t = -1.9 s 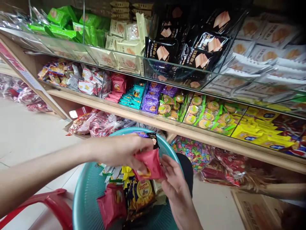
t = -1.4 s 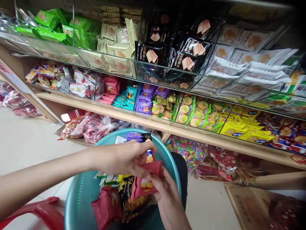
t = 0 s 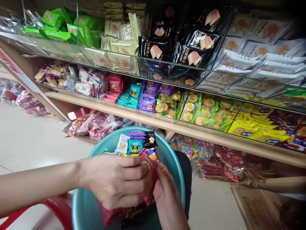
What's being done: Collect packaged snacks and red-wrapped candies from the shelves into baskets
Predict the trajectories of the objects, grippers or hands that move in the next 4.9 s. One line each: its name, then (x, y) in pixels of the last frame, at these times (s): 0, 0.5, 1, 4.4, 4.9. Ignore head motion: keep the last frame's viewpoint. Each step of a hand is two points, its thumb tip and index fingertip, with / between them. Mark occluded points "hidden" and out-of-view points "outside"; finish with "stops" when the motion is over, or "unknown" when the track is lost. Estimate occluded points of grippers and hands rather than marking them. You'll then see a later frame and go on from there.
red snack packet: (149, 176) (131, 201) (120, 203) hidden hidden
left hand: (138, 199)/(146, 207) (111, 228)/(125, 226) (109, 208)/(123, 214) (118, 74)/(116, 73) (119, 90)/(117, 93)
right hand: (160, 169)/(154, 161) (197, 177)/(196, 169) (198, 179)/(198, 172) unknown

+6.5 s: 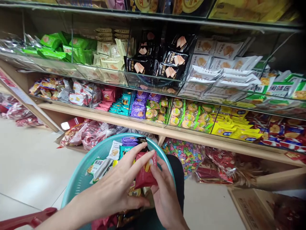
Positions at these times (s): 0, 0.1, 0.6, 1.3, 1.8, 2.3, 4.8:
red snack packet: (145, 169) (142, 171) (131, 176) (107, 202) (105, 205) (106, 206) hidden
left hand: (143, 195)/(152, 152) (142, 188)/(151, 152) (130, 188)/(138, 156) (104, 211)/(113, 177) (103, 216)/(112, 182) (105, 217)/(113, 183) (101, 118)/(105, 116)
right hand: (155, 167)/(155, 154) (152, 168)/(152, 154) (141, 170)/(141, 159) (163, 170)/(163, 161) (166, 172)/(166, 162) (167, 172)/(168, 163) unknown

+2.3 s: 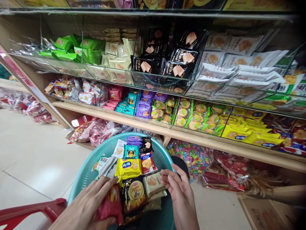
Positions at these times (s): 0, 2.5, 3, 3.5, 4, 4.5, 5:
red snack packet: (110, 203) hidden hidden hidden hidden (108, 189) (108, 189)
left hand: (109, 213)/(118, 181) (107, 116)/(111, 114) (105, 97)/(113, 92) (111, 97)/(115, 91) (108, 99)/(112, 93) (107, 103)/(112, 98) (96, 123)/(103, 112)

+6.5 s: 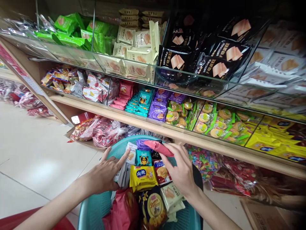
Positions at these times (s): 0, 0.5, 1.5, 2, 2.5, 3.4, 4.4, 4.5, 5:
red snack packet: (159, 148) (156, 153) (155, 160) (149, 164) (150, 166) (146, 173) (136, 152) (135, 149) (142, 158)
left hand: (121, 183)/(131, 150) (122, 182)/(131, 151) (118, 181)/(130, 148) (141, 198)/(148, 150) (146, 194)/(150, 146) (143, 190)/(151, 150) (131, 146)/(144, 147) (130, 144)/(146, 149) (135, 148)/(155, 164)
right hand: (165, 155)/(164, 145) (163, 161)/(162, 150) (160, 165)/(159, 156) (157, 168)/(153, 163) (157, 169)/(152, 162) (153, 178)/(151, 171) (165, 169)/(154, 166) (165, 168)/(155, 164) (158, 160)/(158, 143)

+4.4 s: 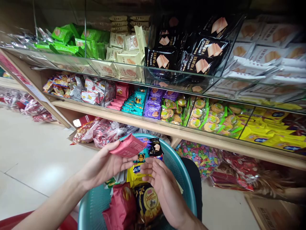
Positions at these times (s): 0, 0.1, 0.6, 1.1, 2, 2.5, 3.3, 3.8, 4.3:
red snack packet: (128, 147) (128, 144) (134, 152) (144, 156) (142, 158) (142, 156) (143, 157) stops
left hand: (123, 142)/(137, 142) (123, 140)/(138, 144) (128, 144)/(146, 157) (136, 150)/(145, 158) (144, 150)/(140, 157) (141, 145)/(138, 152) (138, 154)/(137, 150) (138, 154)/(137, 150) (140, 152)/(139, 148)
right hand: (155, 162)/(146, 161) (156, 161)/(148, 158) (148, 153)/(150, 139) (150, 156)/(151, 143) (154, 155)/(151, 152) (154, 157)/(151, 153) (156, 157)/(153, 153) (155, 158)/(152, 155) (156, 158)/(152, 157)

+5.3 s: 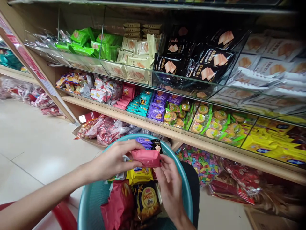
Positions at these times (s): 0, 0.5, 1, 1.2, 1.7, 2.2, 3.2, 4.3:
red snack packet: (146, 158) (152, 166) (151, 161) (152, 161) (151, 162) (149, 159) (138, 202) (135, 206)
left hand: (144, 163)/(147, 155) (137, 168)/(153, 166) (131, 149)/(143, 139) (142, 161)/(148, 140) (149, 170)/(158, 145) (151, 168)/(159, 142) (137, 214)/(144, 193) (135, 219)/(138, 196)
right hand: (158, 167)/(158, 155) (161, 163)/(158, 152) (161, 161)/(162, 152) (160, 160)/(162, 150) (154, 160)/(159, 148) (155, 161)/(158, 150) (197, 175)/(200, 167) (198, 176)/(200, 169)

